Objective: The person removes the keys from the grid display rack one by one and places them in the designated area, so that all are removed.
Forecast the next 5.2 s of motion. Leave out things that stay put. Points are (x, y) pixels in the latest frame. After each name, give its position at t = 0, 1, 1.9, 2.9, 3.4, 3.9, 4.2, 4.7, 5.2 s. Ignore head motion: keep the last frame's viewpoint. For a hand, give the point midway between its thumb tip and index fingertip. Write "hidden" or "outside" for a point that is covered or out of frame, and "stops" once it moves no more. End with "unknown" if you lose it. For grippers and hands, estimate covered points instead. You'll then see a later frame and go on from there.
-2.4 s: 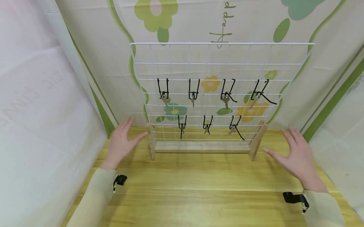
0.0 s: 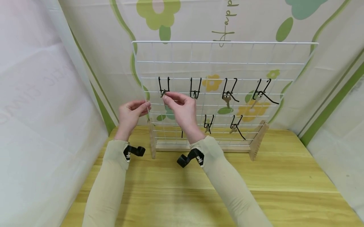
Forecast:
silver key: (164, 100) (162, 104) (162, 142) (173, 175) stops
right hand: (163, 94) (163, 96) (163, 137) (174, 169) (175, 170) (177, 170) (178, 168) (187, 148) (200, 111)

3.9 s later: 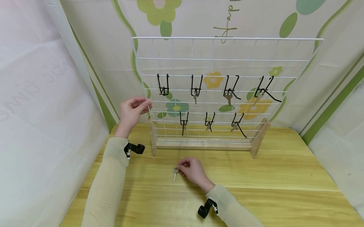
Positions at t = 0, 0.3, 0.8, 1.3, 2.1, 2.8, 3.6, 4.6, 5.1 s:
silver key: (196, 96) (196, 96) (196, 96) (196, 96) (196, 96) (194, 95) (198, 103) (197, 125) (191, 149)
right hand: (177, 168) (179, 166) (187, 146) (201, 109) (199, 91) (197, 91) (199, 97) (200, 119) (193, 145)

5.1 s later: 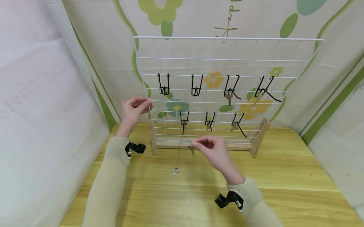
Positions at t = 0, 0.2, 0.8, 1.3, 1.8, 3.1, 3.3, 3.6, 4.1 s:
silver key: (192, 148) (191, 157) (187, 171) (186, 173) stops
right hand: (194, 145) (192, 152) (189, 165) (188, 168) (188, 169) (196, 154) (201, 147) (217, 132) (238, 109)

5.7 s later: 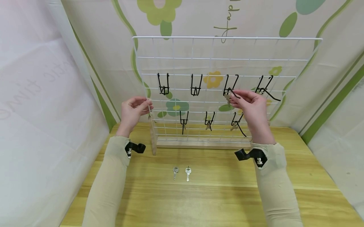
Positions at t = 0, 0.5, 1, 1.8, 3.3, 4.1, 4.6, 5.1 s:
silver key: (227, 99) (227, 99) (227, 98) (234, 101) (236, 118) (214, 154) (204, 169) (202, 173)
right hand: (232, 93) (231, 91) (233, 90) (240, 94) (243, 112) (217, 150) (207, 165) (204, 169)

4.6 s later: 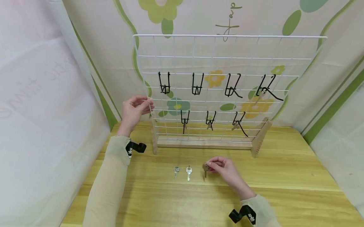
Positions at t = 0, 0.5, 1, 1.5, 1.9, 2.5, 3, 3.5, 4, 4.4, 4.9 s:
right hand: (208, 165) (205, 168) (206, 168) (208, 169) (211, 164) (248, 142) (275, 117) (273, 96) (269, 91) stops

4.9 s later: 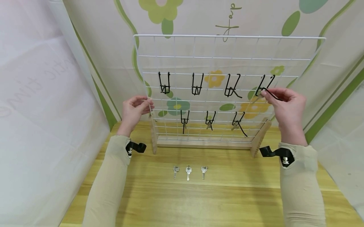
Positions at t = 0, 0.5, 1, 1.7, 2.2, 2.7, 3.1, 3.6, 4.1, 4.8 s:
silver key: (258, 98) (264, 100) (269, 104) (278, 111) (264, 124) (246, 138) (239, 146) (225, 158) (219, 171) (218, 172)
right hand: (267, 90) (271, 93) (278, 97) (289, 105) (272, 119) (252, 133) (243, 145) (231, 154) (219, 164) (216, 167)

